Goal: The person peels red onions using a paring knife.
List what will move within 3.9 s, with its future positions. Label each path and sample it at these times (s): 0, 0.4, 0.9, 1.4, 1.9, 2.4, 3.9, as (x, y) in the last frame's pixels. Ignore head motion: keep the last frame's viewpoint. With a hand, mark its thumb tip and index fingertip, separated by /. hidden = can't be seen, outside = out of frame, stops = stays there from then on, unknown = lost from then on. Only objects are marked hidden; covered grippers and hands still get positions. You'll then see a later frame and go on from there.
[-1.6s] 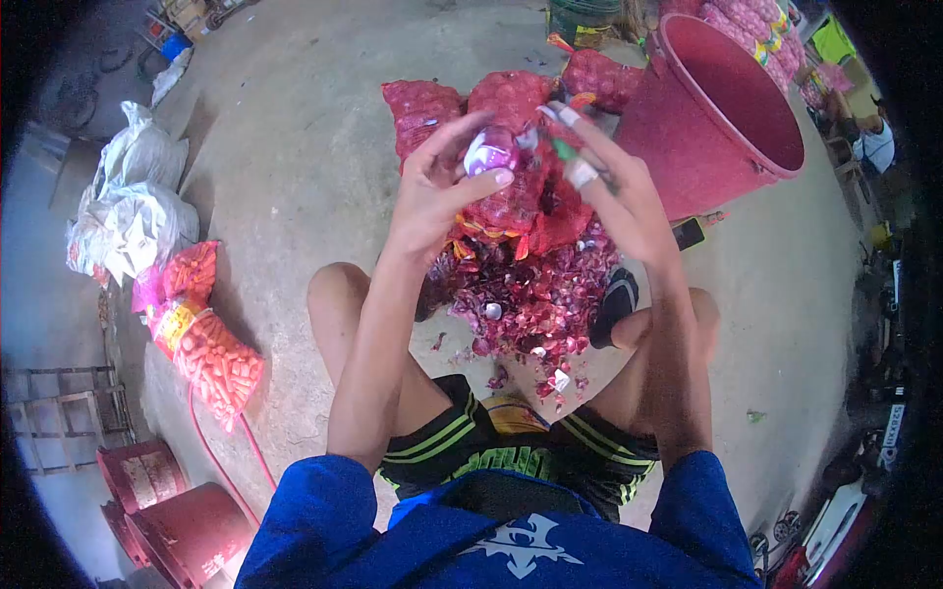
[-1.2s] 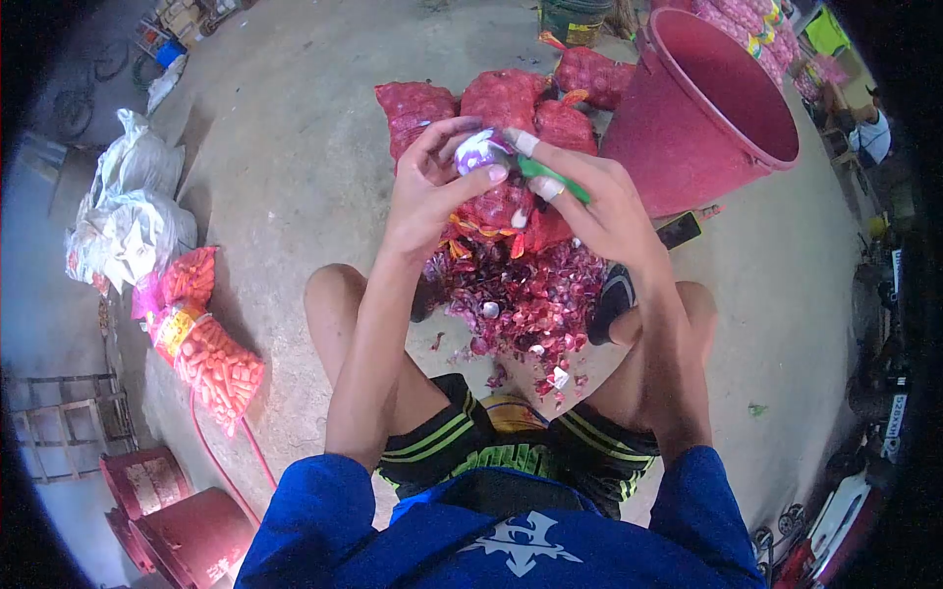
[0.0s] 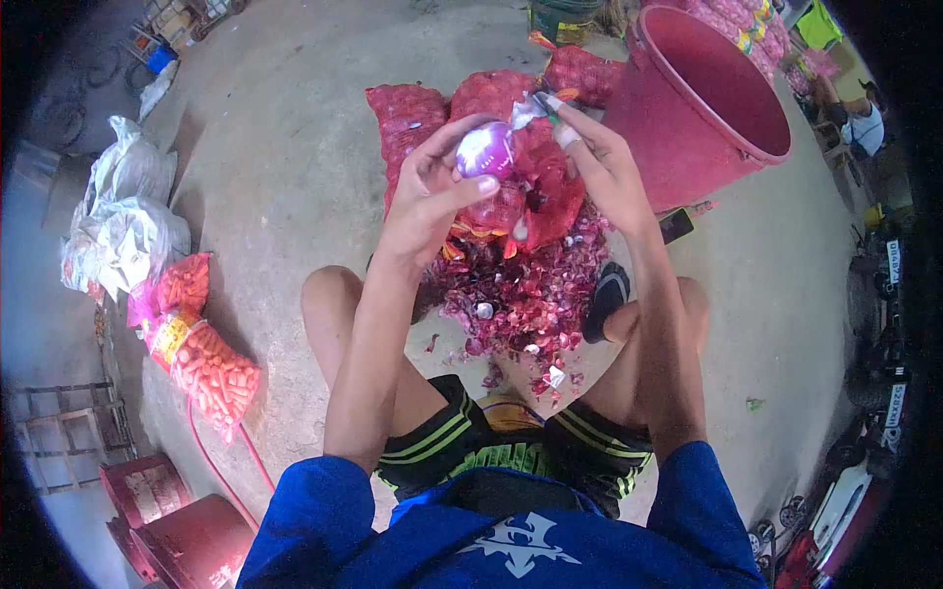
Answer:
green-handled paring knife: (554, 118) (524, 166) (546, 125) (597, 100) (556, 127) (523, 167) (663, 163)
red onion: (485, 152) (467, 142) (501, 147) (514, 179) (457, 134) (476, 146) hidden
left hand: (500, 183)/(489, 120) (476, 157)/(455, 117) (508, 178)/(489, 115) (528, 211)/(512, 130) (466, 146)/(450, 108) (486, 163)/(462, 120) (553, 210)/(554, 204)
right hand: (562, 136)/(551, 111) (538, 187)/(526, 115) (555, 139)/(541, 107) (601, 123)/(591, 79) (568, 150)/(572, 99) (541, 183)/(541, 105) (678, 191)/(668, 154)

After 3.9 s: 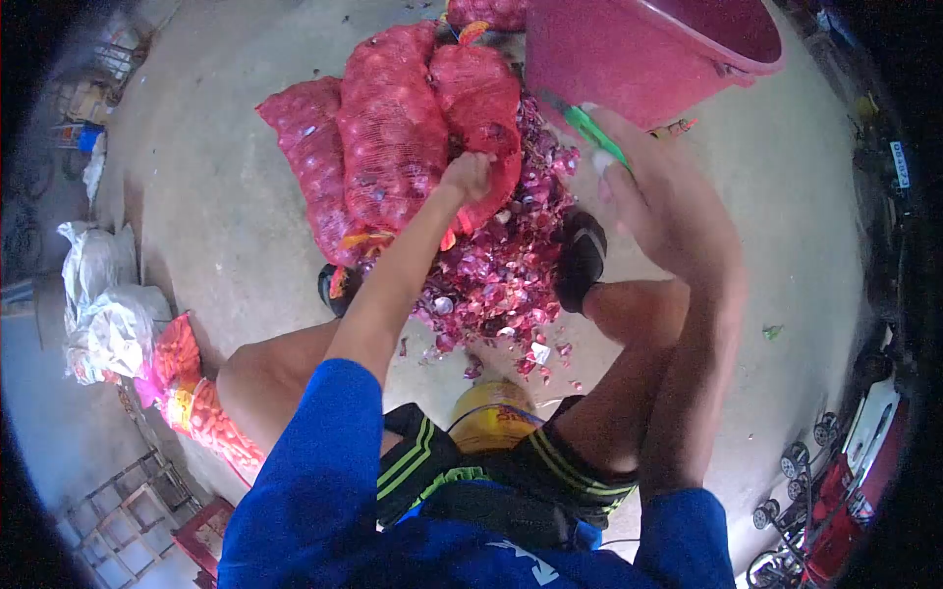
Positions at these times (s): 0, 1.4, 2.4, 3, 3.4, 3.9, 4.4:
green-handled paring knife: (581, 122) (415, 180) (337, 234) (331, 226) (320, 225) (322, 201) (336, 214)
red onion: hidden (288, 185) (276, 223) (268, 227) (265, 232) (265, 239) (246, 228)
left hand: (487, 176)/(488, 166) (275, 219)/(279, 143) (307, 263)/(251, 180) (305, 265)/(245, 188) (293, 267)/(252, 190) (314, 270)/(232, 211) (284, 275)/(213, 188)
right hand: (615, 163)/(587, 103) (417, 220)/(415, 168) (375, 254)/(331, 166) (358, 253)/(329, 167) (344, 252)/(311, 167) (348, 227)/(319, 150) (332, 228)/(309, 160)

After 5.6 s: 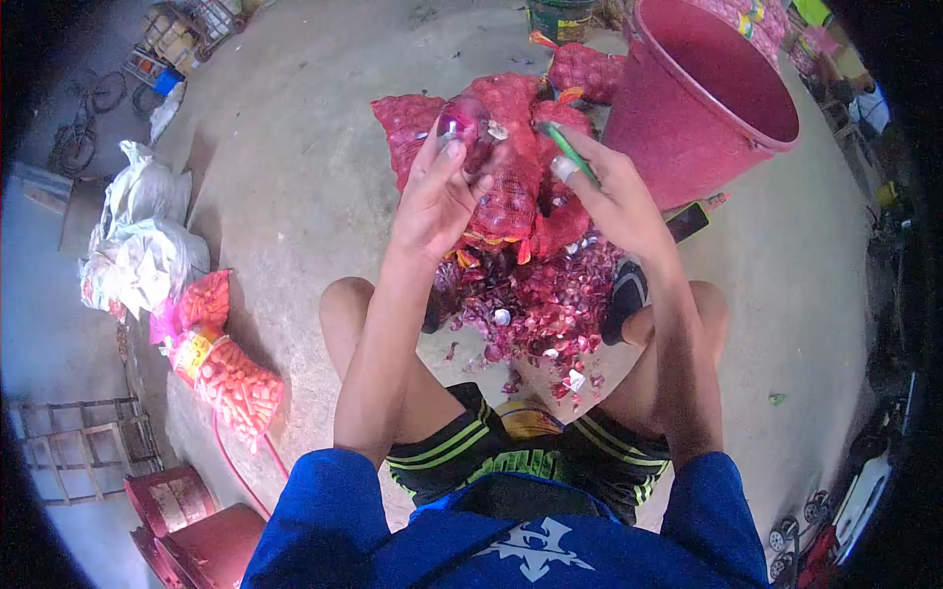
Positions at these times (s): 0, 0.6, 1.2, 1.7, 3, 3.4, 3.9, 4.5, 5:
green-handled paring knife: (558, 140) (519, 160) (520, 155) (524, 161) (514, 165) (511, 163) (508, 163) (506, 165) (532, 134)
red onion: (464, 130) (466, 123) (469, 128) (483, 138) (453, 145) (455, 147) (465, 149) (462, 146) (466, 142)
left hand: (450, 145)/(467, 119) (475, 149)/(453, 104) (487, 150)/(455, 107) (490, 160)/(472, 115) (476, 162)/(439, 112) (486, 168)/(444, 121) (498, 170)/(457, 119) (491, 168)/(446, 120) (501, 166)/(456, 112)
right hand: (563, 167)/(555, 130) (542, 191)/(531, 140) (532, 184)/(530, 129) (543, 180)/(533, 115) (533, 191)/(523, 126) (526, 188)/(518, 128) (524, 182)/(509, 126) (521, 182)/(502, 125) (542, 155)/(527, 116)

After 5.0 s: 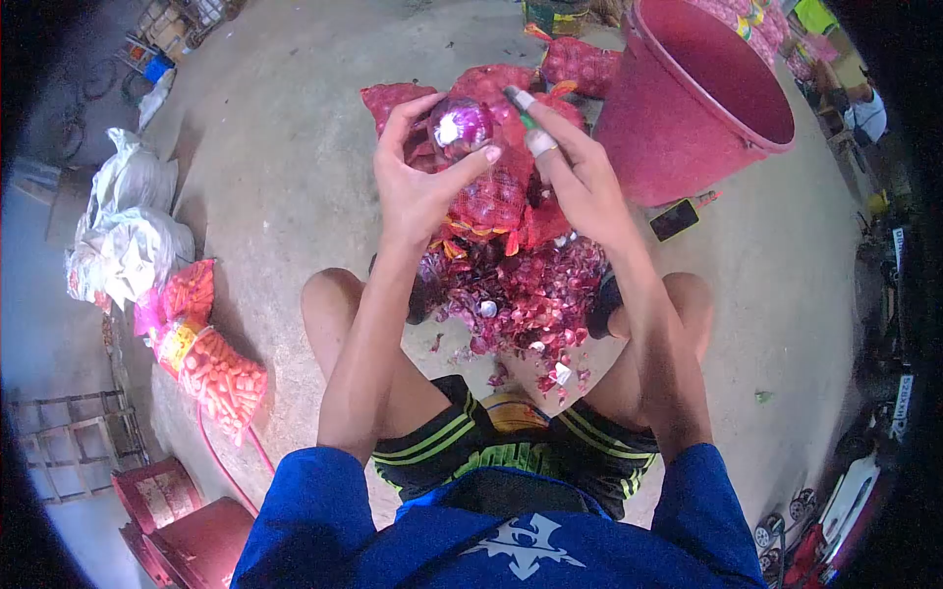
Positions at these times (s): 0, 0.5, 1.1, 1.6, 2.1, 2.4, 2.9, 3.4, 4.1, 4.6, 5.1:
green-handled paring knife: (528, 122) (522, 142) (556, 109) (502, 151) (498, 150) (499, 149) (516, 125) (570, 124) (492, 150) (544, 114) (503, 135)
red onion: (460, 128) (465, 125) (467, 129) (445, 124) (443, 122) (446, 123) (470, 127) (437, 118) (450, 132) stops
left hand: (495, 153)/(450, 98) (470, 148)/(454, 100) (468, 151)/(461, 98) (459, 147)/(433, 98) (460, 149)/(429, 98) (467, 151)/(434, 100) (490, 164)/(453, 97) (440, 138)/(416, 84) (483, 157)/(431, 113) (486, 165)/(429, 110) (485, 159)/(423, 107)
right hand: (537, 144)/(523, 104) (529, 168)/(518, 103) (563, 124)/(561, 95) (512, 176)/(514, 108) (511, 176)/(511, 107) (512, 174)/(514, 103) (521, 147)/(513, 97) (572, 119)/(558, 94) (507, 176)/(511, 106) (548, 124)/(554, 101) (513, 153)/(497, 111)

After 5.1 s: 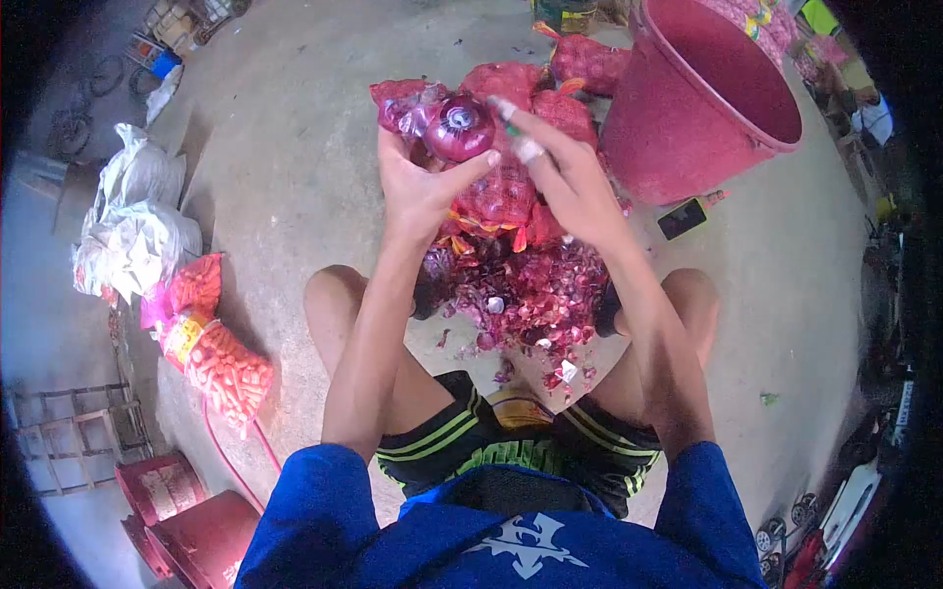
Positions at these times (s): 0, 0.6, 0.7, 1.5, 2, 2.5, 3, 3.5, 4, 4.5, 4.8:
green-handled paring knife: (511, 130) (508, 145) (503, 156) (525, 122) (545, 134) (515, 121) (530, 126) (534, 114) (515, 135) (535, 110) (580, 91)
red onion: (458, 128) (449, 130) (450, 133) (459, 126) (454, 103) (467, 129) (468, 129) (487, 141) (474, 134) (484, 136) (496, 140)
left hand: (493, 153)/(432, 101) (491, 151)/(438, 111) (487, 152)/(432, 118) (491, 148)/(453, 107) (450, 134)/(445, 97) (449, 128)/(454, 110) (444, 124)/(460, 111) (468, 141)/(471, 116) (459, 135)/(464, 111) (489, 143)/(470, 92) (496, 155)/(482, 91)
right hand: (522, 147)/(506, 106) (526, 158)/(512, 106) (515, 176)/(498, 117) (535, 140)/(522, 98) (550, 127)/(536, 83) (521, 143)/(506, 108) (539, 139)/(533, 95) (541, 134)/(530, 85) (537, 162)/(511, 109) (543, 127)/(529, 95) (580, 107)/(575, 80)

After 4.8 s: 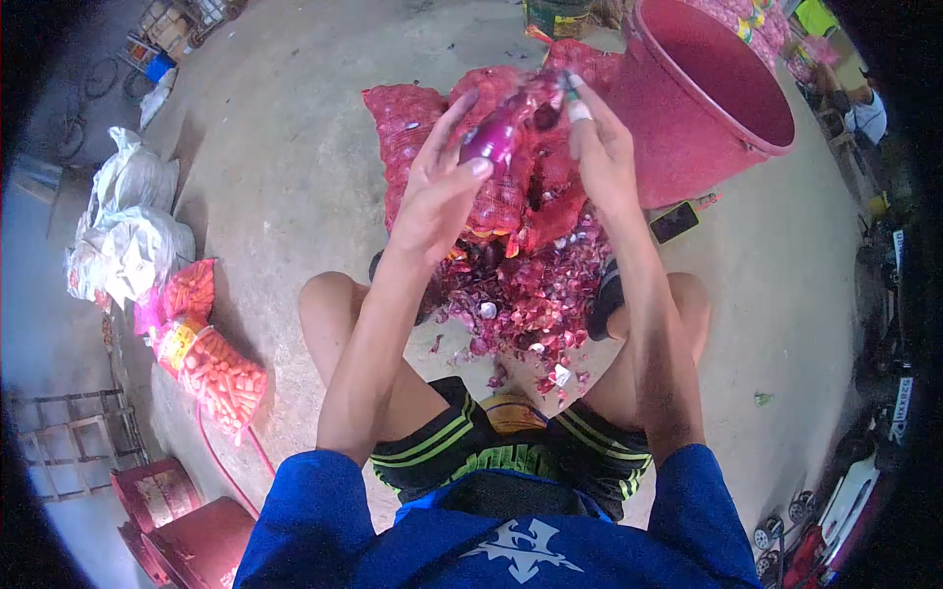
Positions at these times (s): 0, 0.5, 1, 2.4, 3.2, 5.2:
green-handled paring knife: (572, 97) (524, 128) (502, 142) (571, 104) hidden (662, 168)
red onion: (488, 149) (447, 127) (469, 135) (490, 137) (614, 251) hidden
left hand: (488, 164)/(474, 99) (399, 127)/(443, 118) (446, 131)/(465, 119) (514, 176)/(466, 103) (596, 309)/(630, 200) (560, 198)/(573, 189)
right hand: (572, 114)/(568, 87) (530, 149)/(527, 104) (514, 162)/(498, 112) (573, 123)/(559, 85) (548, 216)/(529, 187) (677, 193)/(667, 161)

